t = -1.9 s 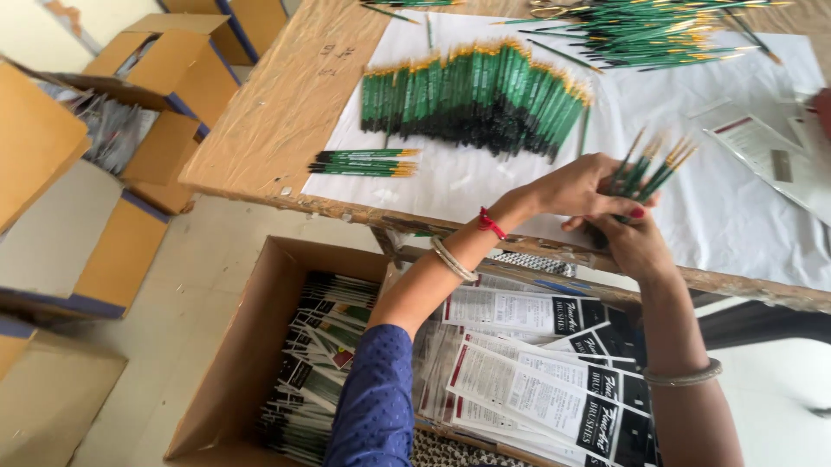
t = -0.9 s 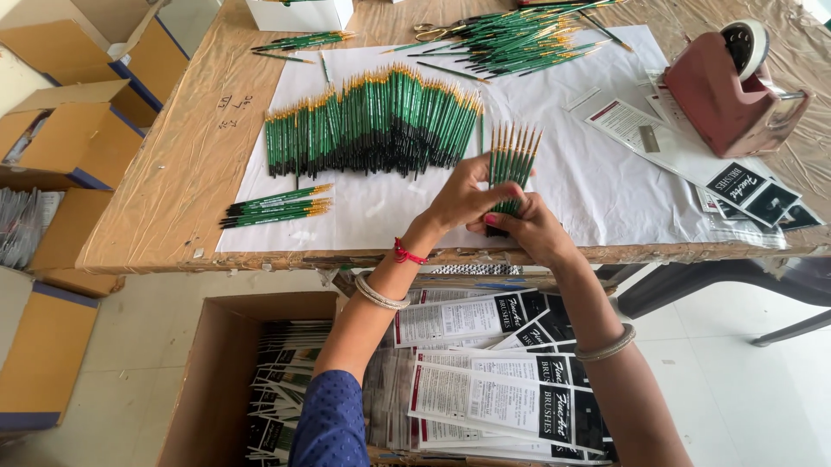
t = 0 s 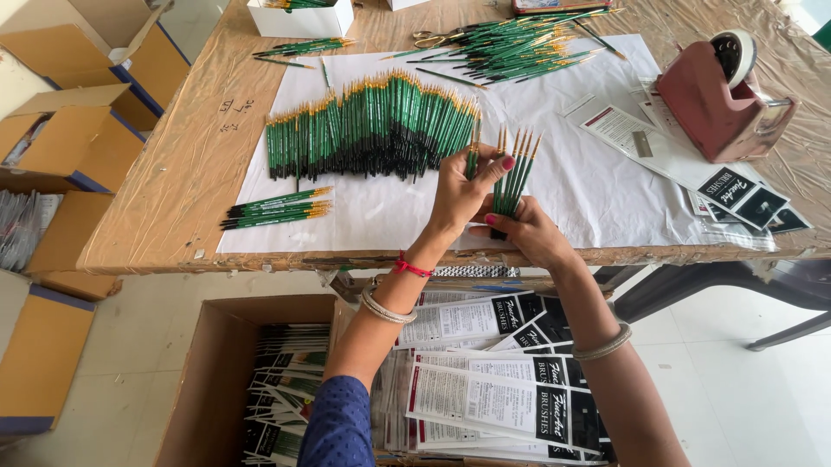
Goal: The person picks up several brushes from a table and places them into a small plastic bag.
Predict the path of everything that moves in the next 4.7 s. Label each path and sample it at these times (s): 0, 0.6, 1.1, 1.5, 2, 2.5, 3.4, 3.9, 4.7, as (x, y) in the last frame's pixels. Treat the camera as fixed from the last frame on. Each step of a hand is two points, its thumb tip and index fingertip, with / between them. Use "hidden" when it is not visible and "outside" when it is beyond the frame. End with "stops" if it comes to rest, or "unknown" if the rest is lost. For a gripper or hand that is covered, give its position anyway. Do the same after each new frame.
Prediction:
bunch of green paintbrushes: (504, 183) (489, 177) (410, 178) (379, 191) (376, 195) (367, 184) (444, 192) (374, 212) (355, 215)
single green paintbrush: hidden hidden hidden hidden (481, 147) (515, 106) hidden hidden hidden
left hand: (509, 160)/(506, 166) (491, 150)/(504, 143) (435, 158)/(437, 188) (396, 178)/(392, 214) (394, 181)/(388, 216) (389, 176)/(389, 208) (460, 194)/(449, 219) (394, 229)/(363, 208) (373, 230)/(352, 200)
right hand: (486, 218)/(472, 209) (486, 219)/(471, 214) (482, 231)/(464, 201) (497, 147)/(496, 150) (474, 133)/(487, 149) (509, 101)/(511, 100) (472, 207)/(467, 200) (477, 200)/(471, 195) (462, 128)/(483, 131)

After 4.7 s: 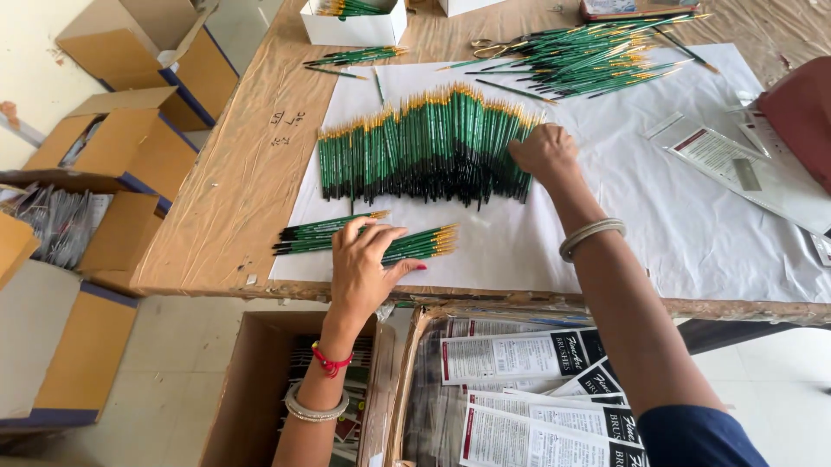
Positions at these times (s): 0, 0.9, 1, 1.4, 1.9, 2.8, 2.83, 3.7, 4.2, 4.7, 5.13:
bunch of green paintbrushes: (405, 246) (389, 252) stops
bunch of green paintbrushes: (525, 166) (636, 208) (636, 209) (594, 207) (582, 212) (579, 211) (578, 210) (575, 212) (581, 212) (584, 213) (590, 213)
left hand: (426, 265)/(402, 230) (480, 246)/(485, 223) (553, 229)/(556, 202) (595, 228)/(592, 226) (609, 255)/(603, 240) (593, 247)/(593, 240) (593, 247)/(593, 241) (593, 252)/(601, 234) (595, 247)/(594, 221) (557, 197)/(553, 193) (548, 190)/(556, 188)
right hand: (519, 142)/(541, 146) (597, 231)/(584, 236) (596, 233)/(581, 234) (572, 239)/(561, 234) (554, 260)/(549, 244) (556, 259)/(550, 246) (556, 259)/(549, 246) (554, 262)/(552, 235) (552, 258)/(547, 247) (552, 257)/(544, 239) (556, 255)/(544, 231)

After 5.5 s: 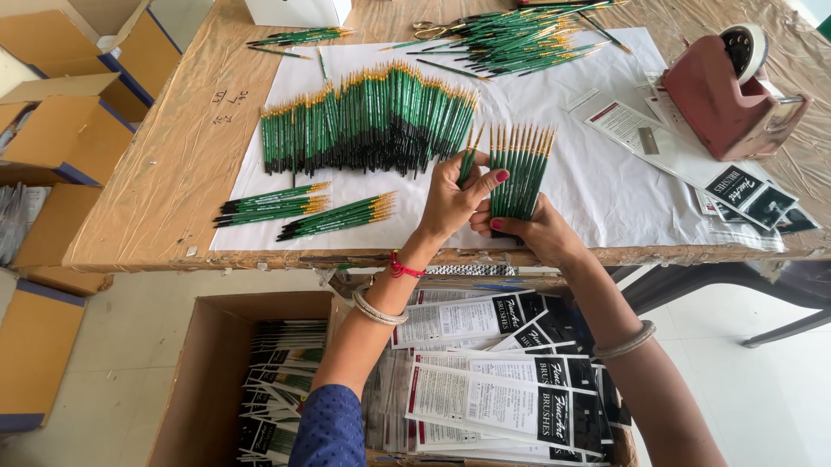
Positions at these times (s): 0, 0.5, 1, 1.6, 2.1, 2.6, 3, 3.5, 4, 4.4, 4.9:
bunch of green paintbrushes: (512, 182) (515, 183) (508, 183) (508, 183) (507, 182) (506, 184) (506, 183) (506, 183) (505, 181) (498, 153) (542, 42)
left hand: (502, 173)/(495, 174) (466, 152)/(474, 161) (506, 169)/(498, 180) (523, 172)/(518, 165) (501, 156)/(501, 158) (522, 179)/(521, 173) (516, 173)/(521, 167) (521, 177)/(520, 173) (519, 175)/(515, 173) (529, 171)/(511, 171) (553, 63)/(544, 37)
right hand: (494, 221)/(480, 207) (493, 223)/(480, 206) (491, 228)/(478, 214) (490, 226)/(479, 213) (493, 222)/(479, 210) (495, 223)/(482, 208) (495, 222)/(480, 206) (495, 221)/(482, 208) (494, 221)/(482, 206) (555, 195)/(539, 199) (544, 198)/(526, 204)

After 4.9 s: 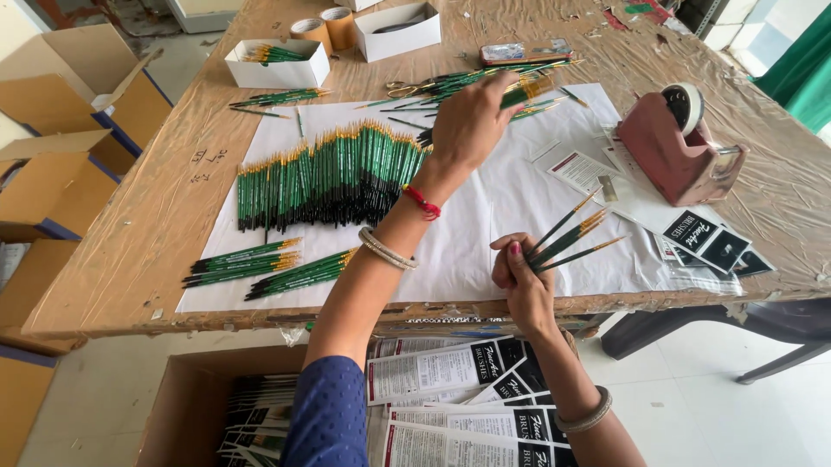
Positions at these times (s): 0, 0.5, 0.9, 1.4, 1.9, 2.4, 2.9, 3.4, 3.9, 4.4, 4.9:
bunch of green paintbrushes: (506, 99) (498, 219) (449, 209) (420, 253) (394, 257) (401, 253) (397, 244) (380, 270) stops
bunch of green paintbrushes: hidden hidden hidden hidden hidden (449, 182) (500, 129) (488, 239) (480, 241) stops
left hand: (519, 116)/(508, 93) (519, 225)/(520, 221) (473, 198)/(482, 201) (438, 261)/(414, 252) (429, 270)/(405, 245) (430, 261)/(409, 241) (427, 250)/(406, 227) (494, 264)/(494, 263) (505, 279)/(502, 260) (499, 277)/(504, 257) (408, 206)/(439, 206)
right hand: (518, 242)/(501, 248) (482, 253)/(470, 246) (475, 256)/(457, 236) (488, 252)/(476, 238) (473, 190)/(470, 195) (445, 169)/(461, 172) (484, 141)/(486, 123) (474, 273)/(467, 264) (466, 285)/(460, 265) (464, 282)/(461, 261) (458, 274)/(443, 266)

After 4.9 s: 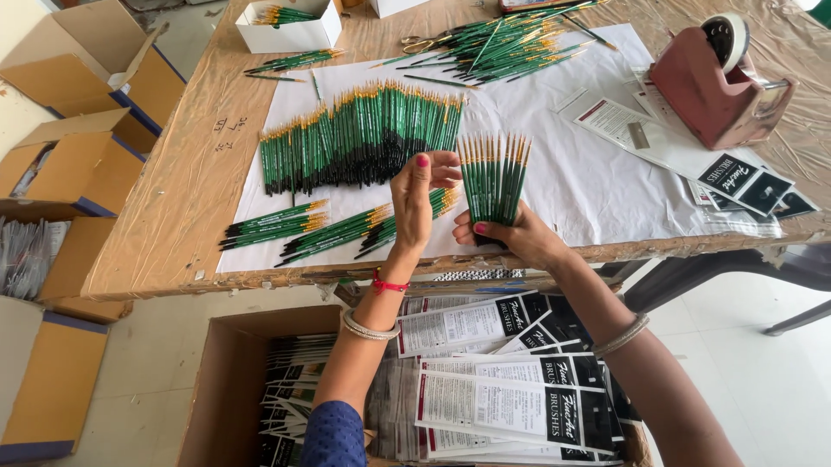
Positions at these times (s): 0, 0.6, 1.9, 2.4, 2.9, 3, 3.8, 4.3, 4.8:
bunch of green paintbrushes: (492, 189) (492, 186) (486, 184) (493, 186) (489, 187) (460, 183) (486, 212) (475, 210) (475, 204)
bunch of green paintbrushes: hidden hidden hidden hidden hidden hidden hidden (450, 140) (470, 118)
left hand: (424, 160)/(454, 160) (451, 161)/(457, 160) (457, 154)/(468, 158) (496, 164)/(494, 165) (504, 174)/(502, 170) (480, 164)/(487, 166) (519, 226)/(485, 206) (505, 217)/(486, 203) (493, 213)/(473, 197)
right hand: (476, 226)/(461, 219) (472, 222)/(458, 212) (475, 226)/(463, 217) (480, 223)/(466, 211) (484, 221)/(466, 214) (483, 219)/(467, 215) (509, 158)/(503, 169) (454, 131)/(460, 136) (456, 110)/(467, 113)

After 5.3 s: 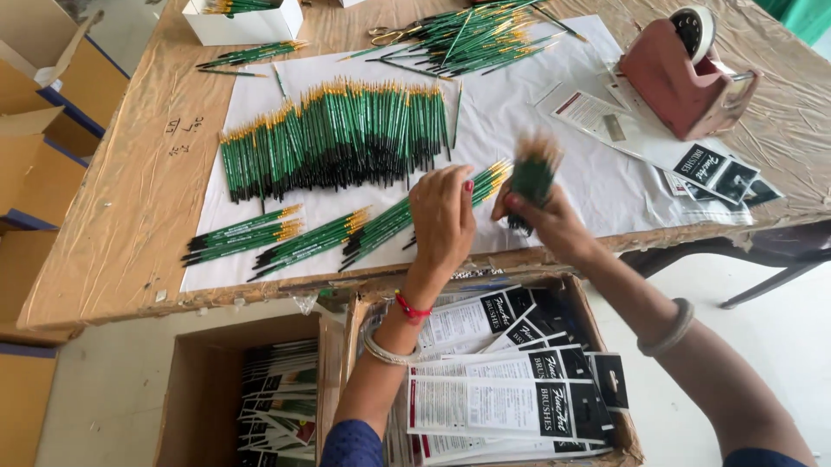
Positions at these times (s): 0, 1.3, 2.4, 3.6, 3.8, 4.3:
bunch of green paintbrushes: (530, 184) (496, 194) (493, 197) (484, 201) stops
left hand: (471, 182)/(466, 167) (518, 229)/(514, 213) (515, 226)/(522, 207) stops
right hand: (509, 200)/(503, 202) (483, 241)/(475, 223) (483, 242)/(475, 234) (482, 242)/(475, 216) stops

